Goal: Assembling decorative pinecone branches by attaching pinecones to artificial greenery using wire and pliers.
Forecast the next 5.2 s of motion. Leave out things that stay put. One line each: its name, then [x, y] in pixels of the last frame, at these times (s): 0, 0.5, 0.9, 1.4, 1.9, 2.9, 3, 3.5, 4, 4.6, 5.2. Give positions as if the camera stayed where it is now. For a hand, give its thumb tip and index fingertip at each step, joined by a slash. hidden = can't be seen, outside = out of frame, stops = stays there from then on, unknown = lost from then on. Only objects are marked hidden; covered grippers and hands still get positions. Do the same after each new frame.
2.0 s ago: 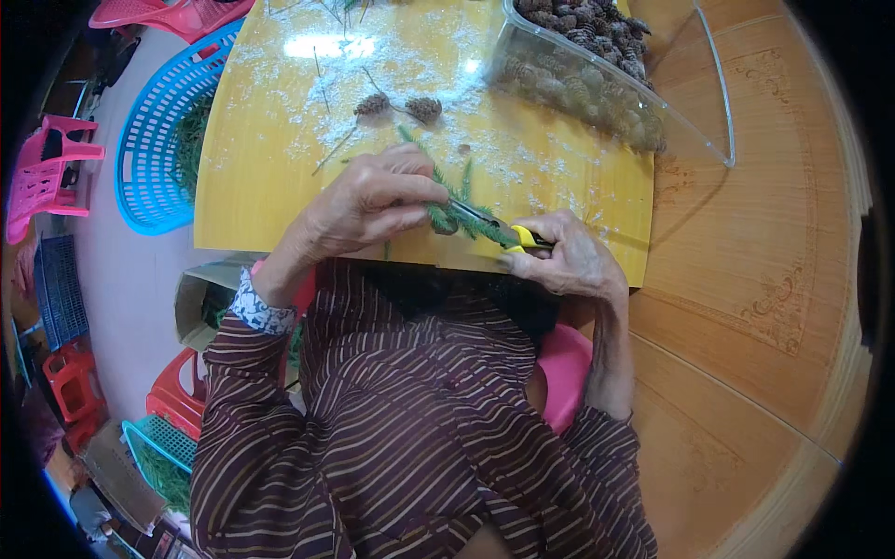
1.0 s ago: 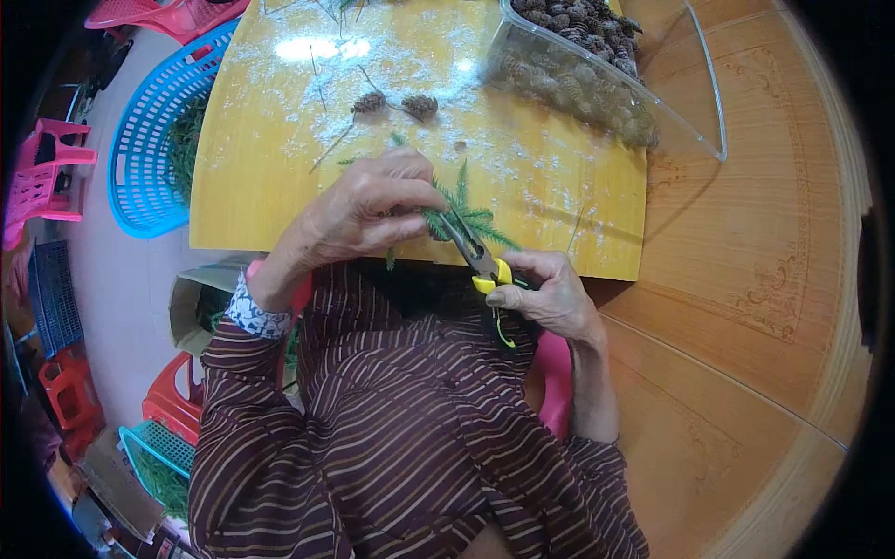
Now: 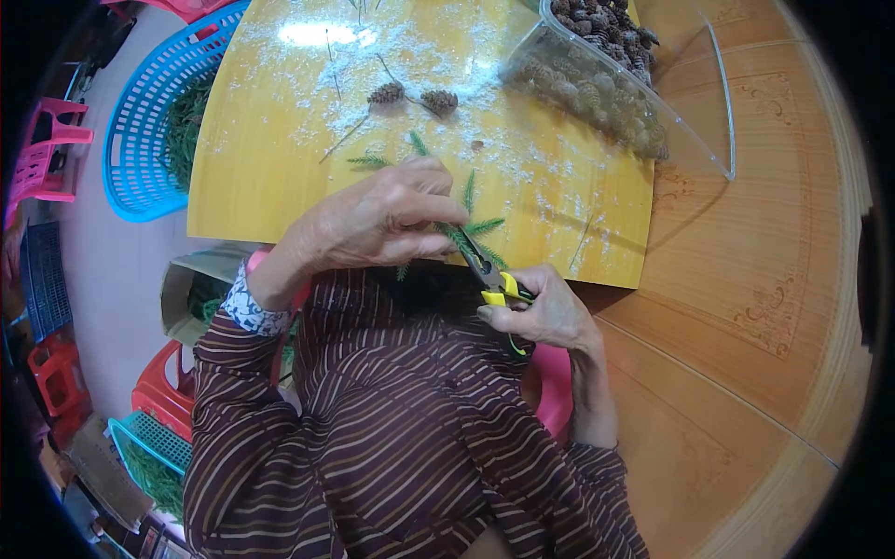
yellow and black needle-nose pliers: [496, 286] [489, 284] [551, 210] [540, 206] stops
green sprig with pinecone: [450, 226] [458, 221] [454, 189] [459, 195] [479, 220] [478, 217] [477, 219] [473, 220] [468, 221] [476, 218] [301, 111]
left hand: [440, 250]/[458, 222] [442, 238]/[458, 222] [432, 198]/[449, 181] [437, 199]/[448, 191] [460, 227]/[477, 212] [468, 223]/[481, 213] [472, 212]/[480, 212] [463, 206]/[469, 211] [465, 207]/[472, 211] [463, 222]/[474, 216] [278, 108]/[307, 87]
right hand: [484, 315]/[498, 310] [477, 311]/[491, 308] [533, 224]/[543, 211] [542, 206]/[559, 190] [477, 251]/[477, 207] [479, 242]/[499, 190] [478, 244]/[499, 191] [476, 245]/[494, 192] [470, 249]/[489, 197] [474, 241]/[496, 189] [528, 227]/[544, 191]

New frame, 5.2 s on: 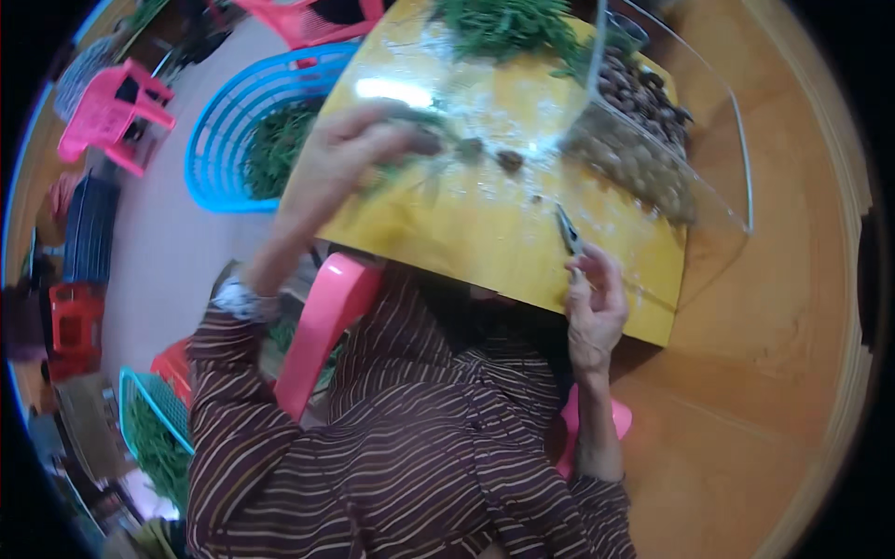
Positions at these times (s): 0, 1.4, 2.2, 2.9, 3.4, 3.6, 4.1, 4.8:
thin bent wire: hidden [484, 135] [573, 229] [578, 278] [548, 288] [545, 281] [536, 290] [529, 285]
left hand: [402, 131]/[423, 123] [470, 127]/[466, 124] [529, 235]/[527, 246] [529, 249]/[529, 260] [548, 249]/[544, 261] [546, 248]/[540, 264] [554, 256]/[548, 269] [545, 247]/[532, 266]
right hand: [575, 274]/[590, 245] [545, 289]/[551, 268] [560, 282]/[557, 266] [576, 276]/[554, 283] [549, 285]/[532, 308] [546, 289]/[530, 317] [530, 297]/[520, 321] [569, 276]/[523, 297]

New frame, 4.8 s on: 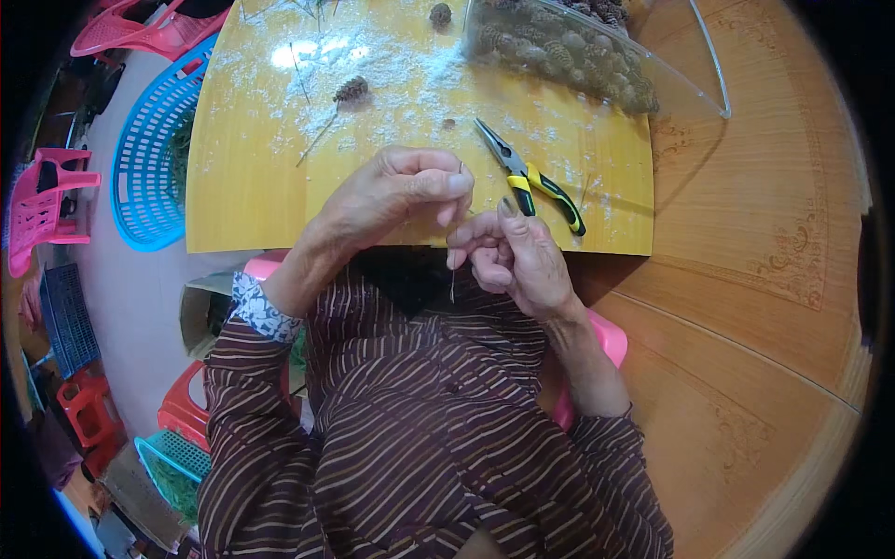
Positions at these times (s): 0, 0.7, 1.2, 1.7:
small brown pinecone: [441, 15] [441, 15] [439, 17] [454, 134]
thin bent wire: [456, 231] [469, 211] [474, 207] [510, 204]
left hand: [462, 180]/[454, 206] [443, 151]/[451, 165] [445, 16]/[450, 4] [442, 130]/[460, 126]
right hand: [504, 205]/[456, 243] [480, 227]/[463, 240] [483, 230]/[467, 244] [506, 214]/[486, 214]

